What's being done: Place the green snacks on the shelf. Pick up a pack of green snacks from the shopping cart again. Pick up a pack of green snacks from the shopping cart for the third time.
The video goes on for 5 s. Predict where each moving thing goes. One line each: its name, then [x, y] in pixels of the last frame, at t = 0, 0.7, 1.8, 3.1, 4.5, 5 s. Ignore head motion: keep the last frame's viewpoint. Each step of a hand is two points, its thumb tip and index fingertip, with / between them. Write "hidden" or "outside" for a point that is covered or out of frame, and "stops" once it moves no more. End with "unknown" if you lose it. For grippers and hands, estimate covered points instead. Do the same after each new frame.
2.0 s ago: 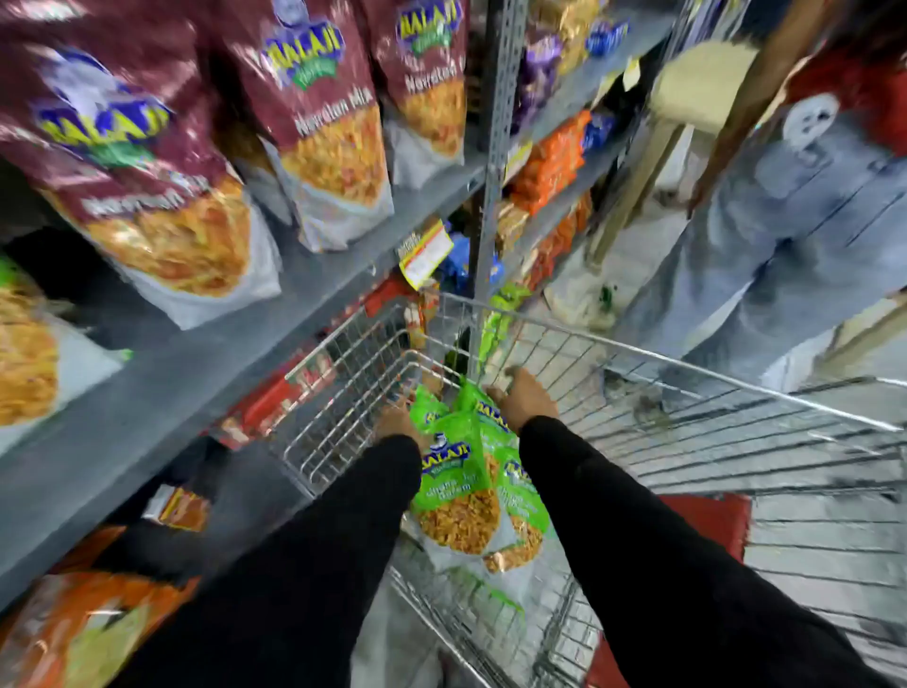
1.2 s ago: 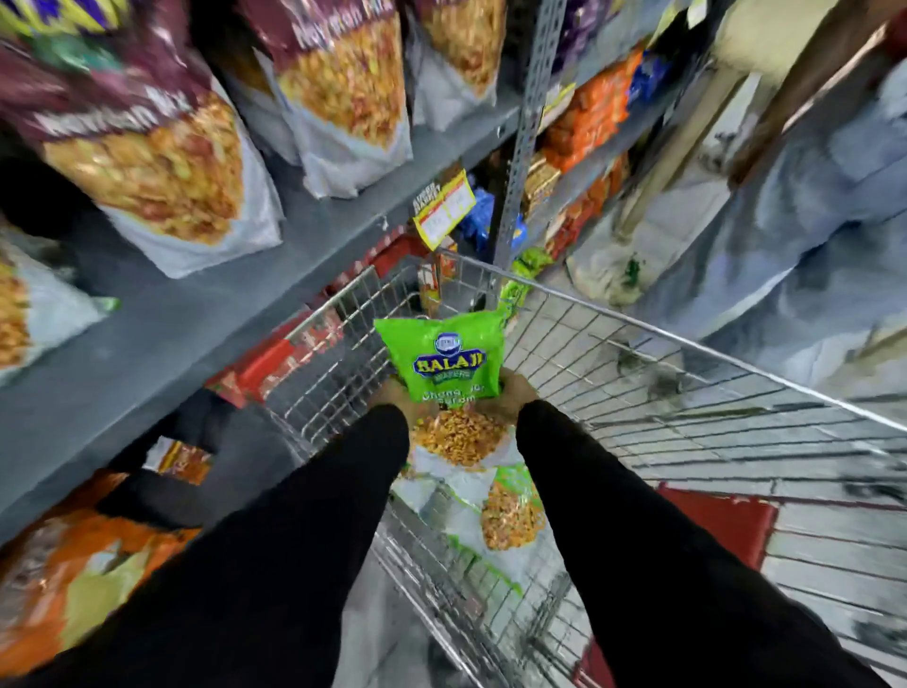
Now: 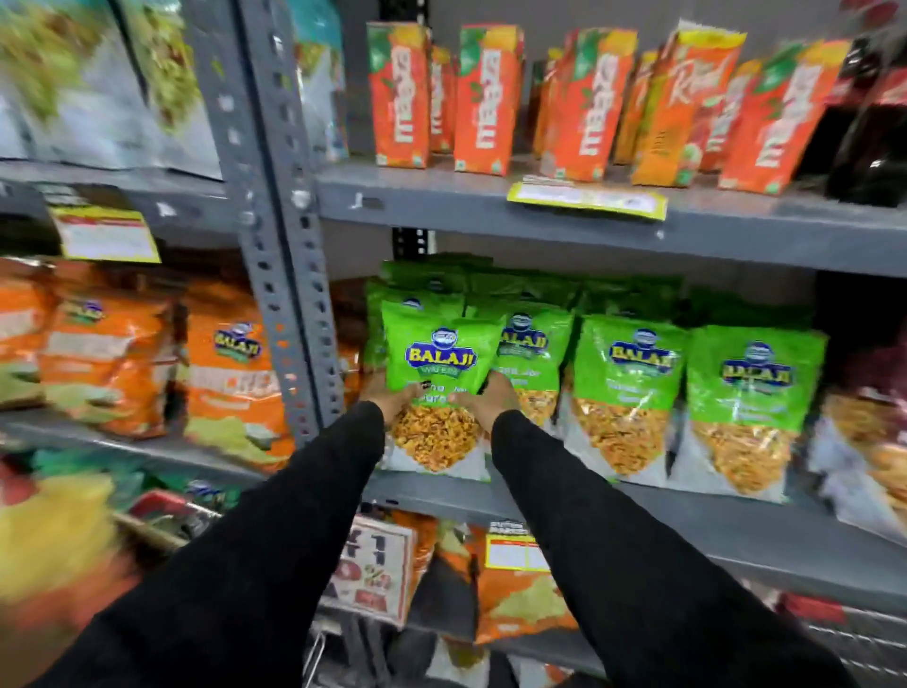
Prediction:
green Balaji snack pack: [438, 393] [462, 395] stops
green Balaji snack pack: hidden hidden outside [701, 414] [552, 415] [552, 415]
left hand: [428, 386]/[400, 374] [670, 416]/[633, 386] outside [685, 366]/[643, 365] [686, 400]/[641, 365] outside
right hand: [445, 399]/[467, 391] [773, 430]/[775, 454] outside [684, 391]/[710, 368] [739, 382]/[753, 391] outside

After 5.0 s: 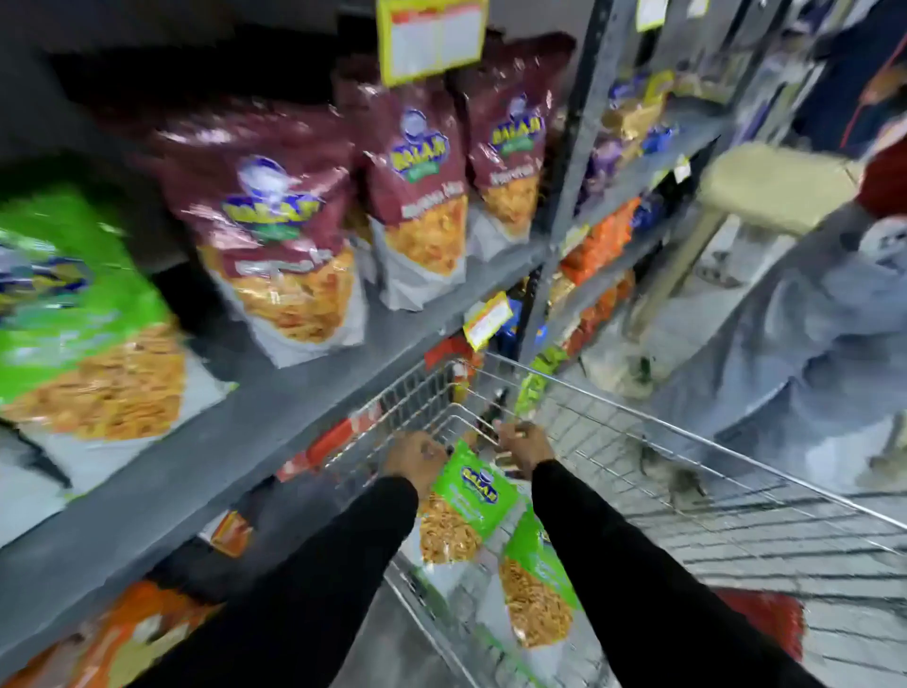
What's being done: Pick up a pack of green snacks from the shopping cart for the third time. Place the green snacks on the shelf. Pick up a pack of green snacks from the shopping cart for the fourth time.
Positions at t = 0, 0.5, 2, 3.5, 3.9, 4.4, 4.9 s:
green Balaji snack pack: [459, 515] [461, 516] [54, 399] hidden hidden hidden outside
green Balaji snack pack: [536, 589] [536, 589] [536, 589] [536, 589] [542, 582] [538, 593] [508, 455]
left hand: [459, 450]/[443, 467] [453, 494]/[426, 487] outside [488, 487]/[466, 460] [520, 556]/[488, 540] [524, 576]/[505, 567] [498, 441]/[479, 445]
right hand: [496, 428]/[505, 436] [470, 515]/[476, 525] [68, 402]/[71, 362] [542, 486]/[548, 489] [554, 573]/[576, 584] [544, 593]/[557, 581] [512, 452]/[528, 424]

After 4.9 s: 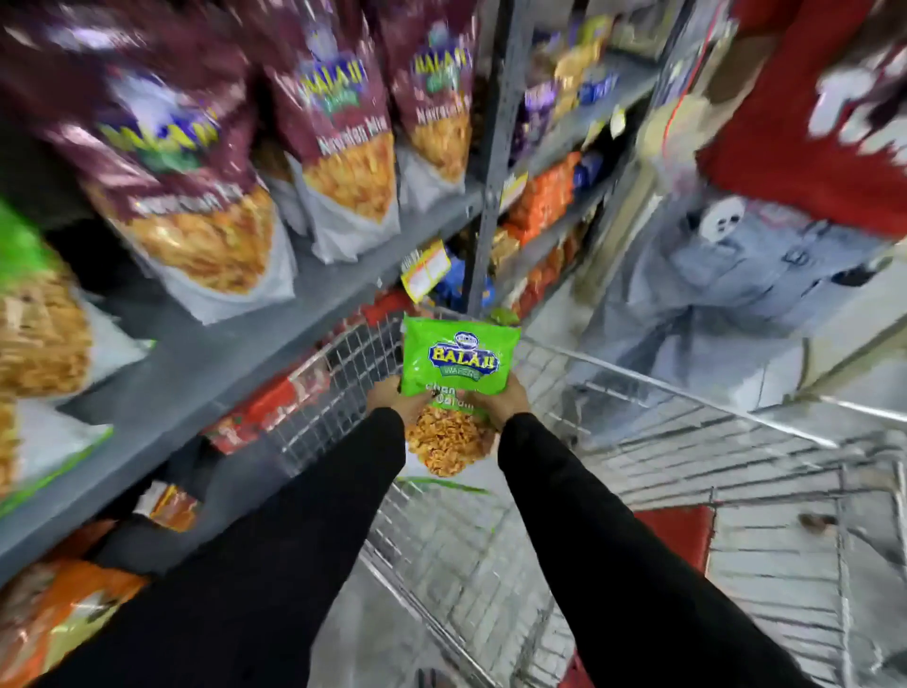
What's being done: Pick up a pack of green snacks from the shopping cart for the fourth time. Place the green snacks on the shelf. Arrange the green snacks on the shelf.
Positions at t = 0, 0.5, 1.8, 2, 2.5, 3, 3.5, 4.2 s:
green Balaji snack pack: [452, 404] [168, 272] [89, 292] stops
left hand: [441, 392]/[425, 398] [134, 279]/[116, 280] outside unknown
right hand: [456, 402]/[472, 377] [190, 267]/[205, 212] outside unknown

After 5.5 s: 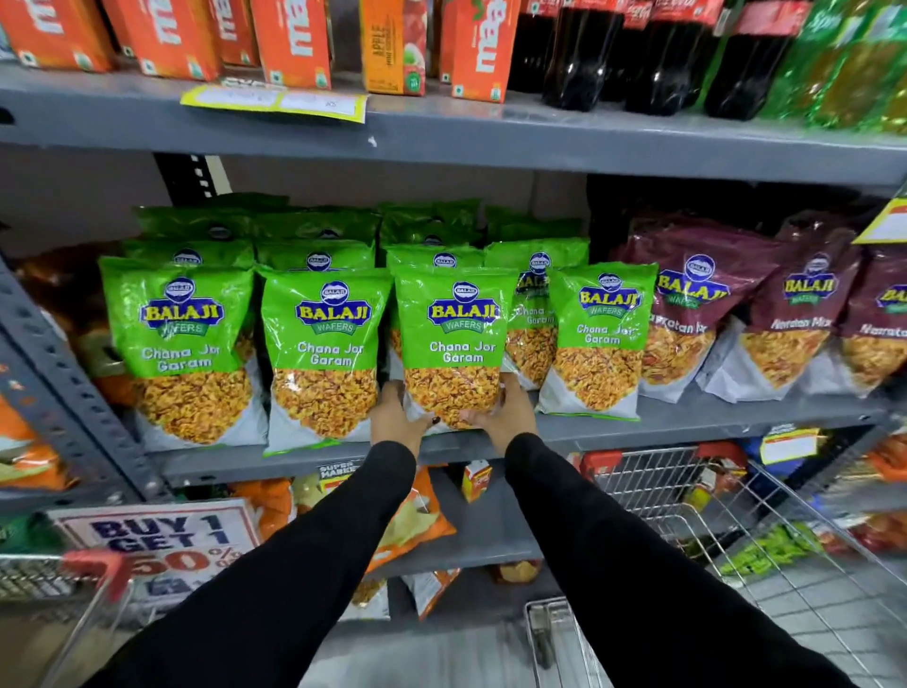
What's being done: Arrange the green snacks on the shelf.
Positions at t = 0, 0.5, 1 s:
green Balaji snack pack: [599, 340] [600, 337] [567, 342]
left hand: [431, 412]/[401, 390] [570, 397]/[537, 366] [541, 398]/[516, 377]
right hand: [458, 410]/[492, 377] [618, 374]/[640, 373] [574, 404]/[591, 379]

